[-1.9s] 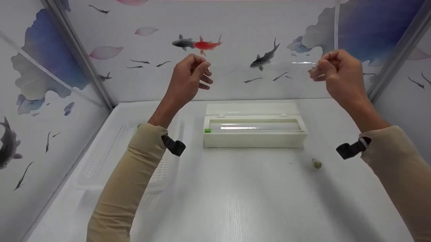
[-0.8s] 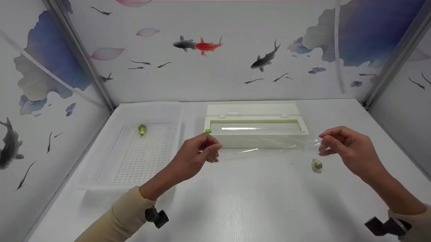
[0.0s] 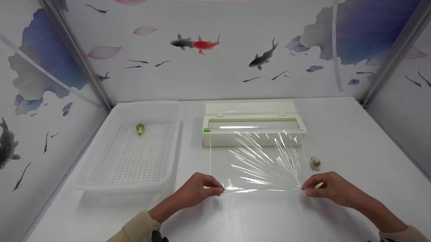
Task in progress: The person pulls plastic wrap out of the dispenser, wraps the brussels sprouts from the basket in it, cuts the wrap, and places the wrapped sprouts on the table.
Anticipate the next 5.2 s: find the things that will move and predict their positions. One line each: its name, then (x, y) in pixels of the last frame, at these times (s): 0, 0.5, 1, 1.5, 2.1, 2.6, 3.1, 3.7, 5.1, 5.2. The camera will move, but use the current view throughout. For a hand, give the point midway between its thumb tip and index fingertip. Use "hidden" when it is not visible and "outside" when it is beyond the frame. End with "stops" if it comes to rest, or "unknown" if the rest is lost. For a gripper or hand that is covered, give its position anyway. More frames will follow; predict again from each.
left hand: (226, 190) (221, 198) (220, 202) (219, 207) (220, 205) (220, 205) (219, 205) (216, 180) (148, 97) (146, 95)
right hand: (306, 190) (307, 200) (308, 202) (305, 197) stops

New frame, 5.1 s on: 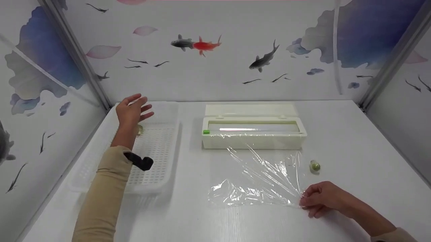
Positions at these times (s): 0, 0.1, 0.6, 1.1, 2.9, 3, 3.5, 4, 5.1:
left hand: (148, 98) (145, 96) (131, 102) (130, 110) unknown

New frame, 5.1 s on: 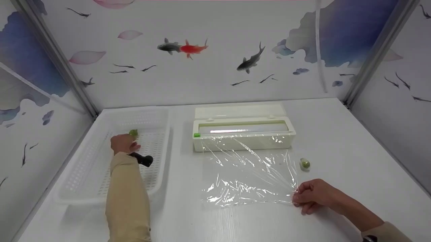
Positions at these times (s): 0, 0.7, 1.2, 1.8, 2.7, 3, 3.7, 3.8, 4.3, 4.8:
green brussels sprout: hidden (137, 135) (139, 132) (140, 121) (138, 100) (150, 96) (191, 111) (197, 116) (223, 141) (241, 164)

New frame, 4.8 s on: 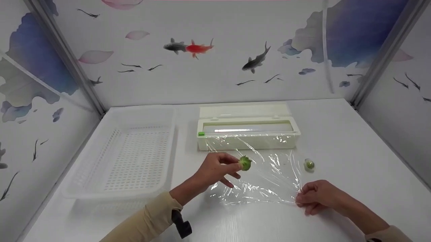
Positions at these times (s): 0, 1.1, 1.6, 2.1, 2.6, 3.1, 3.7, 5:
green brussels sprout: (244, 163) (261, 187) (257, 187) (256, 187) (256, 187) (256, 187) (254, 183) (254, 181)
left hand: (245, 166) (261, 188) (253, 188) (224, 193) (216, 207) (214, 199) (213, 187) (238, 180)
right hand: (299, 199) (299, 200) (299, 199) (306, 197) (298, 201) (299, 195) (297, 187) (280, 178)

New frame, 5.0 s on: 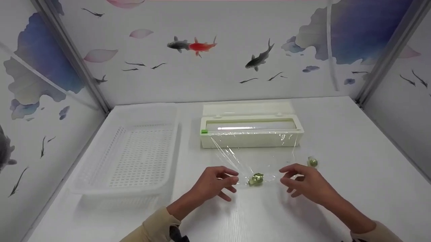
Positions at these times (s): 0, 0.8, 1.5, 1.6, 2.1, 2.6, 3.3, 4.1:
clear plastic wrap sheet: (255, 163) (254, 161) (254, 159) (255, 159) (255, 157) (254, 156) (254, 154) (254, 152)
green brussels sprout: (257, 179) (257, 179) (256, 176) (255, 176) (255, 175) (254, 172) (254, 169) (253, 166)
left hand: (240, 177) (256, 180) (255, 179) (255, 178) (254, 176) (254, 174) (253, 169) (252, 167)
right hand: (283, 176) (264, 179) (262, 176) (262, 176) (260, 175) (259, 170) (259, 171) (258, 167)

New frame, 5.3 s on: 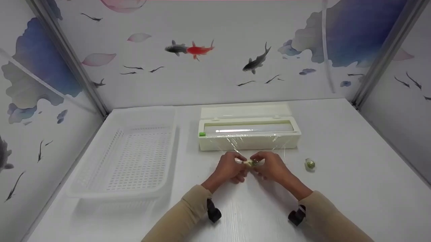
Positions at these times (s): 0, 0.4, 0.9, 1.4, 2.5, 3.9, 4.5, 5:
clear plastic wrap sheet: (251, 151) (250, 150) (250, 148) (249, 147) (248, 146) (239, 150) stops
green brussels sprout: (252, 163) (250, 162) (250, 161) (249, 157) (249, 154) stops
left hand: (251, 165) (250, 162) (249, 161) (248, 158) (246, 155) (215, 145) (215, 134) (213, 134)
right hand: (255, 164) (255, 163) (255, 163) (255, 160) (253, 155) (246, 139) (221, 132) (213, 130)

